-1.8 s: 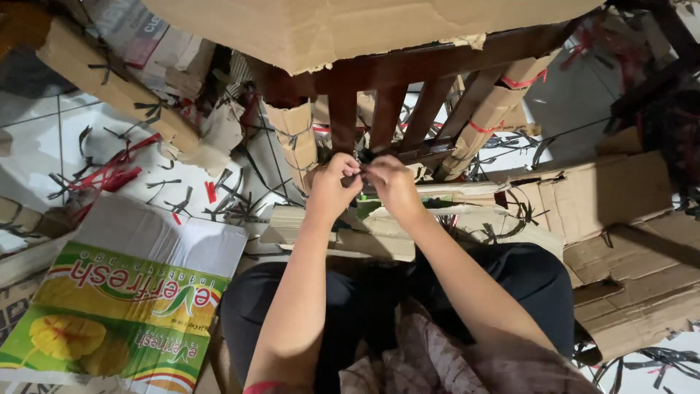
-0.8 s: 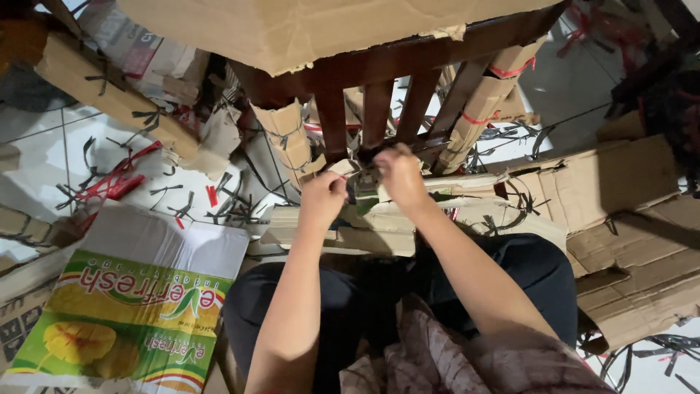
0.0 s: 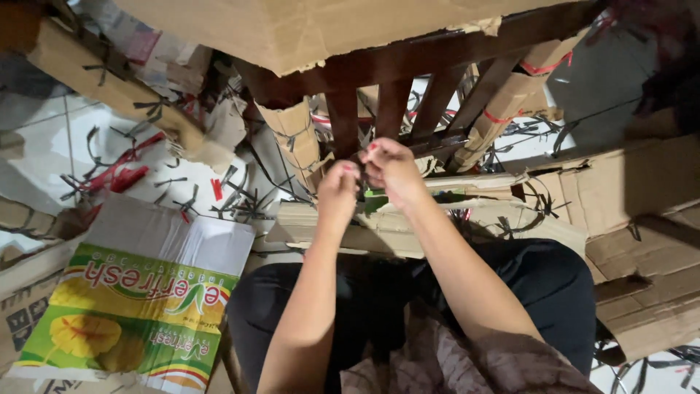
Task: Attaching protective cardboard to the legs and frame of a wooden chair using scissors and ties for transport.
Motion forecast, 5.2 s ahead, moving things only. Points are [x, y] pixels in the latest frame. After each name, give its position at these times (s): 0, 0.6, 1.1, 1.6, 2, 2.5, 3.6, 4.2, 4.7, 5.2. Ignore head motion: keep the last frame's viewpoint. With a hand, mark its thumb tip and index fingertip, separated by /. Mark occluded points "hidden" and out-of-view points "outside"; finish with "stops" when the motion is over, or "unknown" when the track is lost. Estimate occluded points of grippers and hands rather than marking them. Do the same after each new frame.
black plastic tie: [360, 164] [361, 171] [369, 170] [365, 166] [363, 169] [363, 177] [369, 174] [362, 179] [367, 167] [367, 163]
left hand: [350, 169]/[358, 173] [330, 176]/[324, 178] [359, 169]/[364, 165] [364, 167]/[361, 158] [365, 179]/[361, 149] [360, 182]/[360, 175] [368, 178]/[363, 182] [354, 189]/[353, 191] [362, 172]/[358, 173] [366, 176]/[363, 158]
right hand: [372, 149]/[372, 153] [399, 181]/[380, 175] [380, 175]/[376, 185] [374, 173]/[370, 172] [380, 179]/[375, 179] [382, 185]/[374, 186] [379, 172]/[370, 164] [369, 163]/[374, 168] [379, 170]/[381, 181] [369, 162]/[375, 163]

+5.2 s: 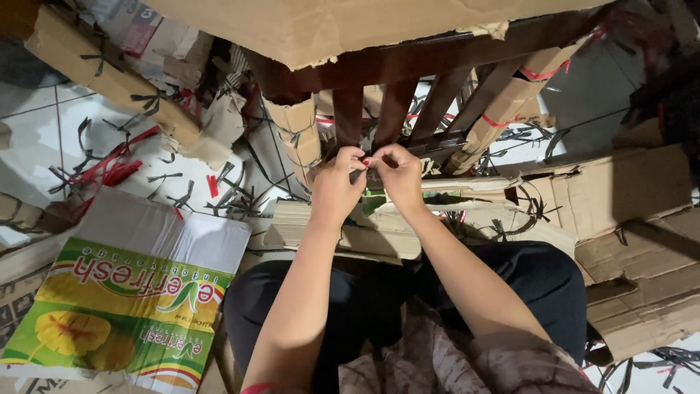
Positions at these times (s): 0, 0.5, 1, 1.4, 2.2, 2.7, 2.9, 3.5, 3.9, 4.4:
black plastic tie: [364, 162] [365, 165] [366, 167] [370, 168] [365, 168] [361, 172] [364, 171] [369, 171] [370, 182] [359, 177]
left hand: [363, 175]/[360, 156] [363, 177]/[357, 155] [363, 159]/[357, 155] [366, 167]/[368, 167] [359, 173]/[355, 173] [352, 183]/[347, 182] [353, 182]/[347, 182] [357, 180]/[354, 179] [369, 186]/[359, 176] [358, 184]/[351, 180]
right hand: [365, 161]/[372, 162] [370, 169]/[369, 165] [367, 168]/[362, 170] [370, 170]/[369, 167] [368, 169]/[369, 164] [374, 162]/[369, 162] [377, 159]/[374, 158] [379, 187]/[380, 179] [381, 191]/[383, 185] [373, 179]/[372, 170]

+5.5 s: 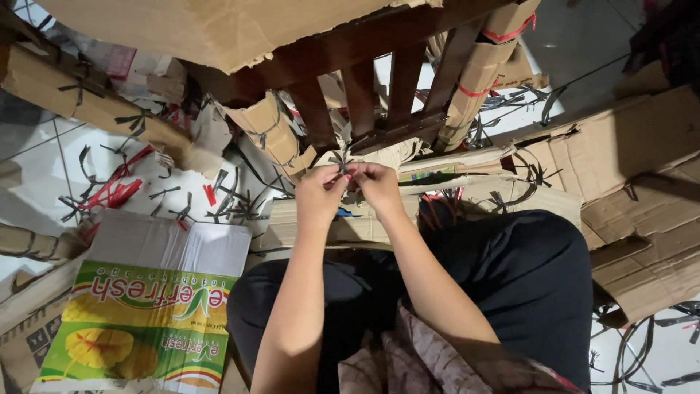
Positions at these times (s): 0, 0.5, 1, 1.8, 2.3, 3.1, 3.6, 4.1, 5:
black plastic tie: [343, 165] [347, 164] [352, 169] [346, 163] [352, 167] [357, 158] [345, 163] [342, 169] [345, 173]
red-handled scissors: [430, 211] [430, 211] [430, 211] [430, 211] [430, 211] [433, 205] [404, 217] [383, 213] [387, 206]
left hand: [346, 178]/[338, 168] [348, 177]/[344, 171] [347, 176]/[344, 171] [344, 184]/[340, 180] [341, 165]/[349, 168] [349, 165]/[362, 165] [331, 182]/[340, 193] [330, 186]/[339, 202] [331, 189]/[338, 201]
right hand: [354, 173]/[349, 168] [353, 172]/[349, 174] [353, 184]/[350, 185] [356, 159]/[358, 156] [357, 186]/[355, 176] [444, 212]/[450, 210] [411, 247]/[402, 236] [383, 215]/[381, 228] [372, 204]/[390, 225]

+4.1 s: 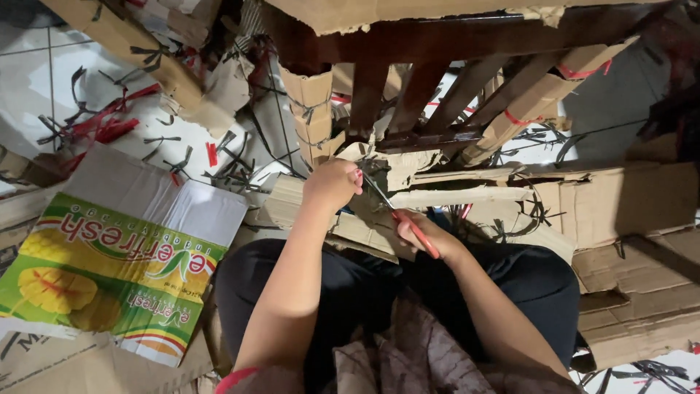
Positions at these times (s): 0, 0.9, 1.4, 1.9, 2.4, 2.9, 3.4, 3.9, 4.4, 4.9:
red-handled scissors: [401, 218] [406, 212] [397, 216] [439, 242] stops
crumpled corrugated cardboard strip: [406, 167] [406, 167] [406, 167] [406, 167] [406, 167] [437, 161] [430, 167] [444, 170] [443, 168] [448, 166]
left hand: [353, 177]/[358, 196] [353, 181]/[357, 195] [351, 207]/[357, 218] [372, 169]/[366, 166] [395, 168]/[371, 162] [426, 145]/[429, 143] [414, 165]/[413, 161] [420, 164]/[421, 161] [430, 155]/[430, 154] [430, 153]/[431, 148]
right hand: [400, 219]/[391, 231] [389, 205]/[400, 230] [384, 220]/[394, 229] [455, 249]/[445, 240] [441, 165]/[432, 159] [439, 151]/[420, 156] [465, 148]/[463, 144] [457, 175]/[457, 173] [475, 167]/[473, 169] [482, 164]/[472, 162]

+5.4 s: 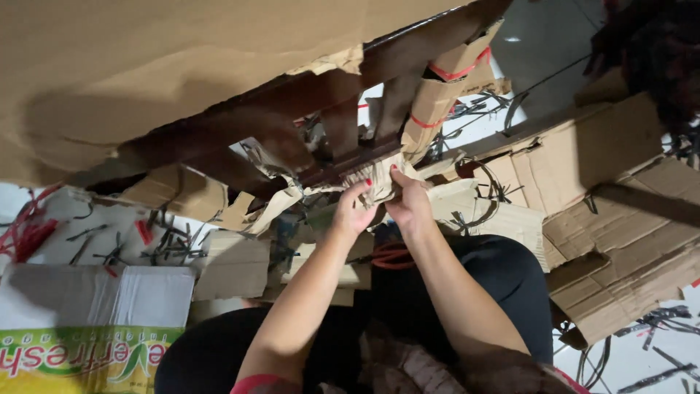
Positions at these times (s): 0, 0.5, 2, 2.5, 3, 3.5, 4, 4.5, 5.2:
crumpled corrugated cardboard strip: [374, 180] [394, 176] [380, 187] [389, 181] [396, 183] [398, 177] [403, 179] [393, 186] [386, 187]
left hand: [370, 180]/[369, 175] [377, 168]/[375, 168] [354, 195]/[352, 199] [357, 183]/[355, 186] [357, 176]/[358, 179] [358, 181]/[355, 182] [368, 177]/[363, 179] [359, 189]/[360, 190] [397, 171]/[388, 184]
right hand: [395, 164]/[390, 165] [421, 168]/[422, 174] [389, 170]/[391, 165] [408, 164]/[409, 163] [447, 164]/[445, 166] [433, 171]/[438, 174] [448, 157]/[448, 156] [438, 167]/[447, 166] [420, 186]/[422, 187]

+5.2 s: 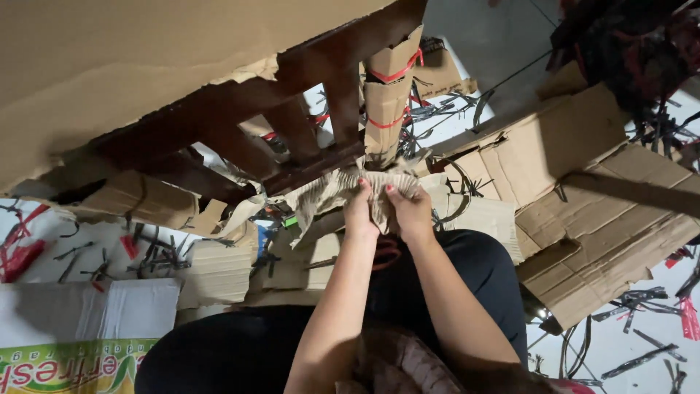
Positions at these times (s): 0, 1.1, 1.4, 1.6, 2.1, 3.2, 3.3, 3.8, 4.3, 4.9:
crumpled corrugated cardboard strip: [355, 188] [345, 187] [335, 185] [342, 184] [340, 180] [340, 176] [337, 173] [323, 167] [367, 158] [337, 184]
torn cardboard scrap: [424, 186] [457, 192] stops
left hand: [365, 172]/[362, 185] [381, 190]/[376, 190] [372, 226]/[370, 211] [350, 223]/[345, 191] [334, 195]/[327, 185] [352, 179]/[348, 178] [351, 174]/[352, 169] [345, 163]/[343, 162] [364, 174]/[362, 154] [328, 259]/[326, 245]
right hand: [389, 185]/[392, 187] [391, 177]/[405, 182] [369, 171]/[367, 174] [355, 163]/[364, 175] [398, 177]/[385, 158] [367, 138]/[356, 136] [368, 135]/[355, 152] [373, 139]/[363, 129] [366, 135]/[364, 134] [390, 160]/[397, 144]

